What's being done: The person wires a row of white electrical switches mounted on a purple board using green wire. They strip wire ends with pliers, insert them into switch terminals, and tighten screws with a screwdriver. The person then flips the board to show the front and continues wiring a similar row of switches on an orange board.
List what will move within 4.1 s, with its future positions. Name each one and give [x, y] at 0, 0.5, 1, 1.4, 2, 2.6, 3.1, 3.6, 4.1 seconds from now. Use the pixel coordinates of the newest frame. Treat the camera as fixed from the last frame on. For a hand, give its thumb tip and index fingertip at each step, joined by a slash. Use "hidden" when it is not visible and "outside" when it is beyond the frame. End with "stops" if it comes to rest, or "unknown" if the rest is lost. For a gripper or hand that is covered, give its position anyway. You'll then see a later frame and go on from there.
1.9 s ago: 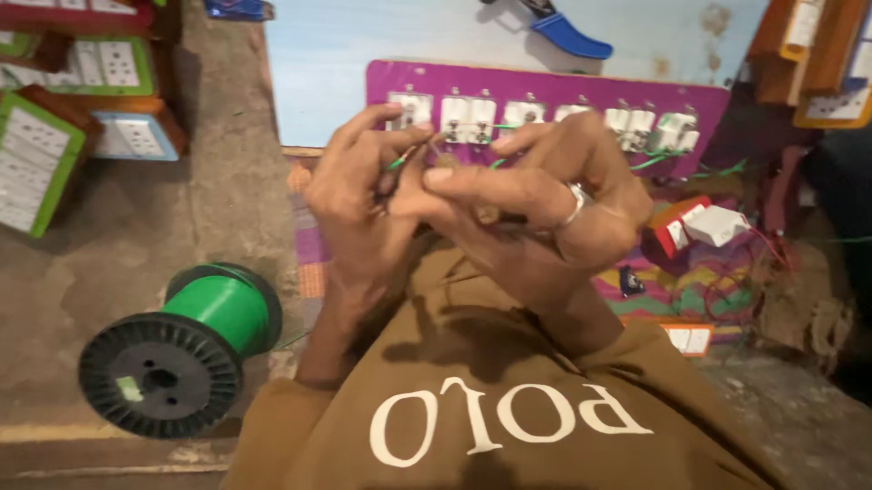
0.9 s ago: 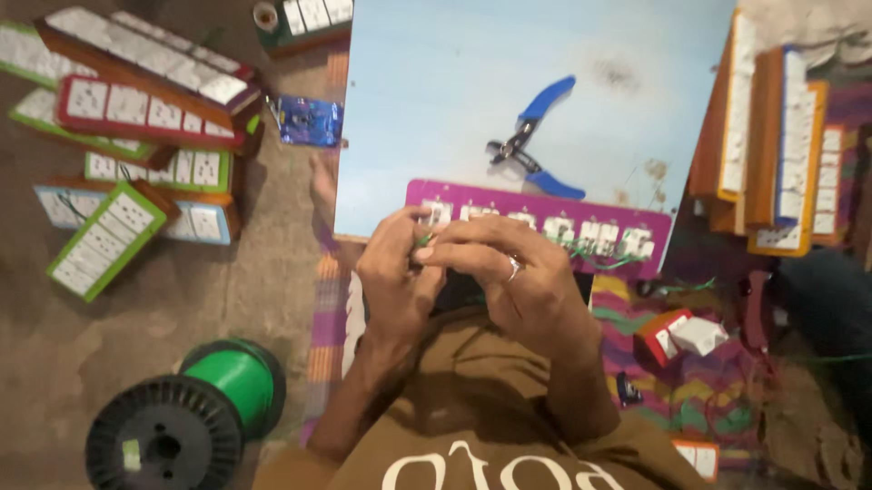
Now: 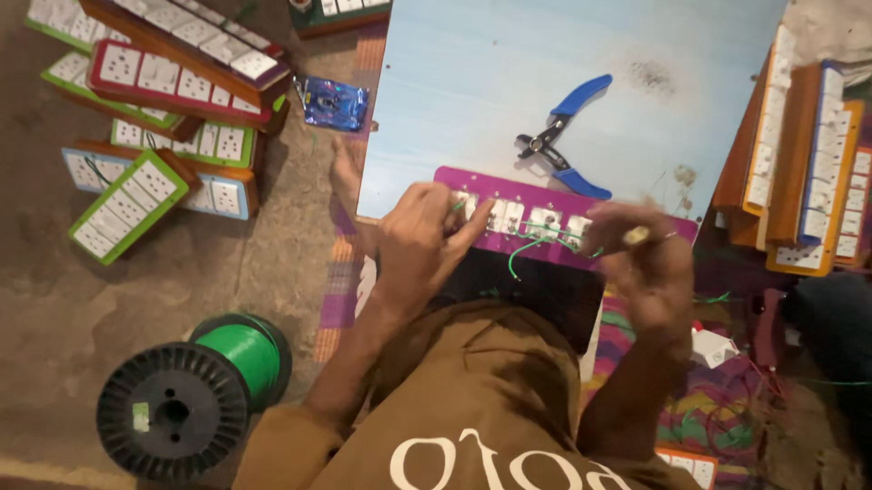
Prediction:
amber-handled screwdriver: [627, 237] [519, 257] [515, 253] [519, 252] [504, 240] [532, 208] [511, 210] [503, 208] [505, 216]
green wire: [525, 248] [471, 218] [470, 212] [475, 215] [477, 211] [501, 221] [497, 221] [521, 225] [603, 242]
left hand: [487, 202]/[454, 208] [423, 217]/[426, 207] [446, 226]/[450, 205] [445, 230]/[458, 206] [448, 217]/[466, 198] [479, 219]/[477, 192] [477, 218]/[475, 194] [478, 227]/[479, 191] [471, 216]/[470, 187]
right hand: [596, 251]/[601, 215] [490, 229]/[498, 218] [488, 219]/[497, 207] [489, 216]/[501, 202] [490, 220]/[494, 201] [559, 200]/[601, 171] [518, 215]/[535, 194] [473, 250]/[478, 225] [486, 229]/[475, 217]

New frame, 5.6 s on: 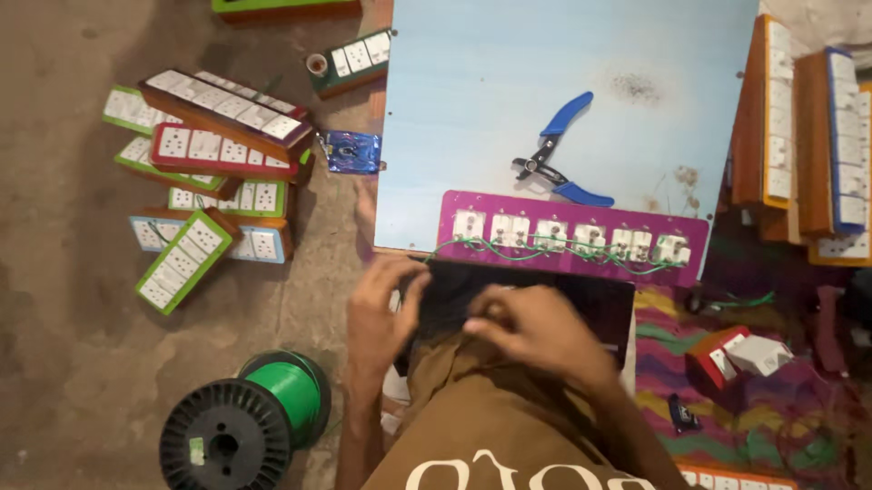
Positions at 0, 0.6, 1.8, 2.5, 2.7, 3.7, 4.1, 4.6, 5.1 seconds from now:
blue-handled wire stripper pliers: [552, 157] [552, 157] [552, 157] [552, 157] [552, 157] [552, 157] [552, 157] [552, 157] [660, 141]
green wire: [433, 255] [447, 320] [363, 361] [613, 353] [446, 309] [553, 169] [584, 162] [512, 165] [510, 153]
left hand: [428, 273]/[421, 261] [453, 270]/[460, 270] [497, 381]/[470, 315] [406, 402]/[410, 317] [516, 424]/[537, 344] [571, 340]/[555, 298] [628, 296]/[622, 267] [570, 292]/[580, 256] [552, 301]/[571, 241]
right hand: [475, 315]/[485, 295] [436, 408]/[424, 392] [423, 319]/[414, 318] [627, 281]/[599, 285] [632, 389]/[612, 373] [597, 225]/[593, 202] [644, 165]/[631, 164] [567, 135]/[510, 116] [643, 154]/[681, 100]

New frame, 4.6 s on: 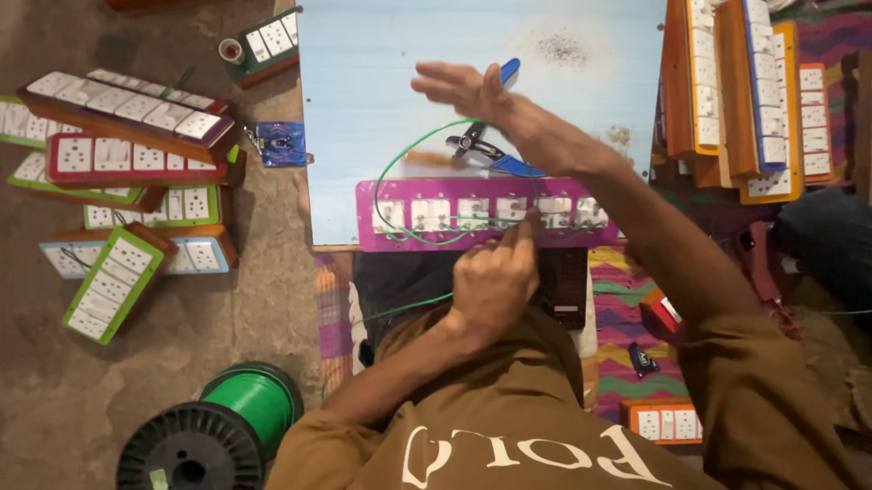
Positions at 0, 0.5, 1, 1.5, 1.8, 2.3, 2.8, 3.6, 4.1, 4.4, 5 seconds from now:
purple switch plate: [490, 214] [490, 214] [490, 214] [490, 214] [490, 214] [490, 214] [490, 214] [460, 210] stops
blue-handled wire stripper pliers: [488, 136] [591, 81] [543, 283] [569, 320] [571, 284] [566, 279] [514, 153] [492, 140] stops
amber-handled screwdriver: [439, 161] [439, 161] [439, 161] [439, 161] [439, 161] [439, 161] [439, 161] [586, 133] [574, 138] [569, 140] [609, 150]
green wire: [443, 128] [439, 115] [424, 118] [397, 111] [378, 116] [374, 144] [355, 137] [399, 153] [401, 142] [415, 170] [394, 146]
left hand: [524, 254]/[528, 215] [507, 266]/[516, 202] [516, 250]/[511, 243] [520, 240]/[527, 234] [519, 233]/[517, 226] [533, 256]/[518, 234] [495, 240]/[467, 242] [493, 242]/[505, 225] [498, 236]/[505, 217] [514, 220]/[512, 214] [509, 236]/[506, 210]
right hand: [491, 88]/[430, 74] [577, 97]/[609, 33] [523, 291]/[526, 255] [541, 334]/[539, 318] [539, 271]/[554, 231] [555, 268]/[558, 239] [496, 169]/[506, 125] [588, 138]/[578, 139] [583, 147]/[564, 146] [580, 140]/[562, 142] [618, 145]/[596, 139]

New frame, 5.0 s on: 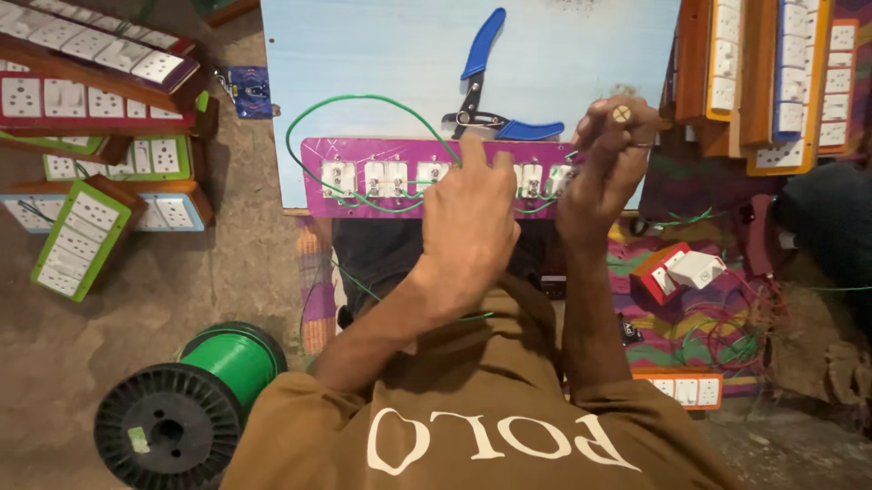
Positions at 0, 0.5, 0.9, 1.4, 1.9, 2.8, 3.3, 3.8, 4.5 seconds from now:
amber-handled screwdriver: [617, 120] [601, 118] [537, 207] [543, 207] [526, 209] [559, 185] [571, 184] [602, 190] [558, 204]
green wire: [368, 97] [368, 112] [368, 147] [368, 110] [372, 94] [387, 91] [387, 83] [364, 145] [342, 119]
left hand: [495, 208]/[494, 179] [500, 207]/[496, 179] [489, 215]/[499, 146] [496, 205]/[508, 133] [496, 201]/[513, 137] [512, 208]/[528, 129] [524, 174]/[512, 136] [527, 195]/[517, 167] [526, 197]/[523, 183]
right hand: [628, 113]/[603, 103] [619, 104]/[591, 103] [522, 190]/[535, 178] [527, 195]/[529, 175] [536, 198]/[529, 171] [546, 181]/[554, 163] [547, 177]/[555, 158] [596, 184]/[648, 174] [559, 216]/[570, 179]

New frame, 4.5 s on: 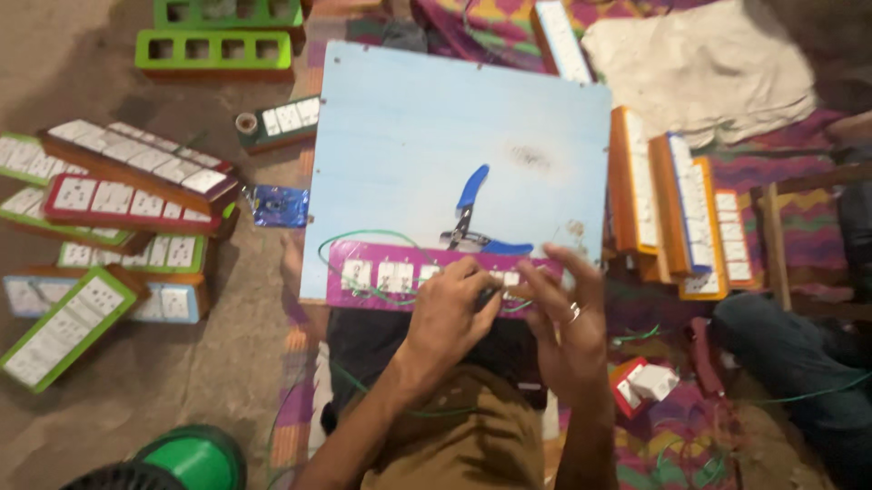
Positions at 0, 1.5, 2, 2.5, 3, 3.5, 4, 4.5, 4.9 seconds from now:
purple switch plate: [444, 279] [441, 278] [439, 286] [469, 302] [467, 365] [527, 369] [435, 381] [493, 221] [479, 228]
amber-handled screwdriver: [525, 291] [538, 299] [440, 246] [448, 245] stops
green wire: [365, 234] [371, 233] [364, 221] [423, 318] [483, 361] [490, 370] [348, 432] [462, 299] [460, 274]
left hand: [500, 297]/[497, 287] [500, 292]/[496, 280] [503, 292]/[492, 273] [440, 372]/[421, 339] [350, 280]/[478, 312] [392, 270]/[519, 299] [351, 326]/[423, 281] [432, 310]/[464, 280] [459, 284]/[458, 272]
right hand: [525, 309]/[531, 281] [544, 288]/[569, 275] [485, 226]/[474, 217] [479, 319]/[472, 353] outside/[578, 489] [576, 489]/[564, 407] [604, 484]/[499, 408] [543, 319]/[578, 251] [519, 316]/[546, 257]

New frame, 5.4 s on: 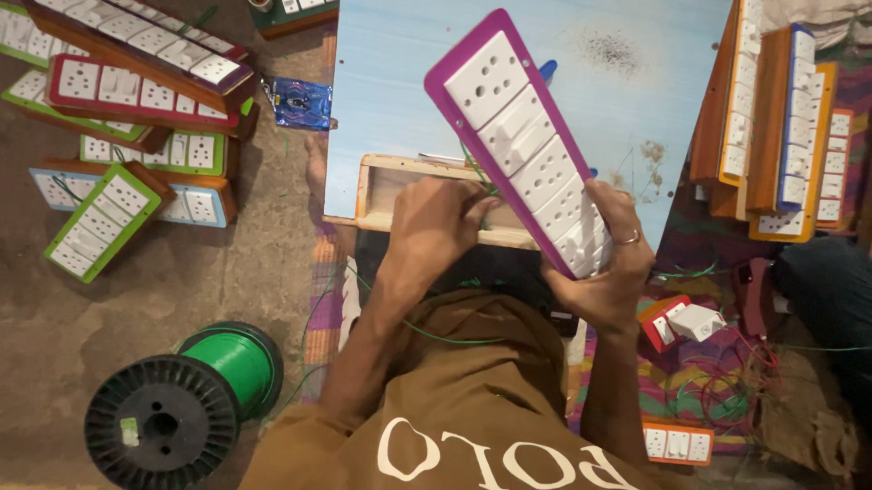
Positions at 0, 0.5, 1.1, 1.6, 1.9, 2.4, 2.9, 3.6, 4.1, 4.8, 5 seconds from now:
purple switch plate: [527, 152] [482, 184] [473, 244] [140, 167] [87, 187] [195, 167] stops
wooden switch box: [477, 204] [477, 204] [459, 217] [197, 171] [102, 215] [211, 185] stops
green wire: [484, 184] [484, 258] [482, 295] hidden hidden hidden hidden hidden hidden hidden hidden
orange switch board: [736, 90] [736, 90] [736, 90] [736, 90] [736, 90] [697, 91] [584, 219] [502, 178] [516, 236] [509, 230] [506, 227]
left hand: [497, 205]/[488, 201] [502, 265]/[477, 273] [457, 267]/[500, 230] [167, 129]/[68, 151] [127, 183]/[59, 206] [443, 236]/[439, 185] unknown
right hand: [552, 251]/[595, 182] [541, 270]/[547, 186] [532, 272]/[544, 232] [626, 253]/[669, 233] [714, 136]/[745, 121] [669, 118]/[703, 109] [615, 280]/[658, 213] [653, 297]/[661, 296] [736, 257]/[726, 251] [628, 200]/[619, 193] [631, 198]/[620, 193]

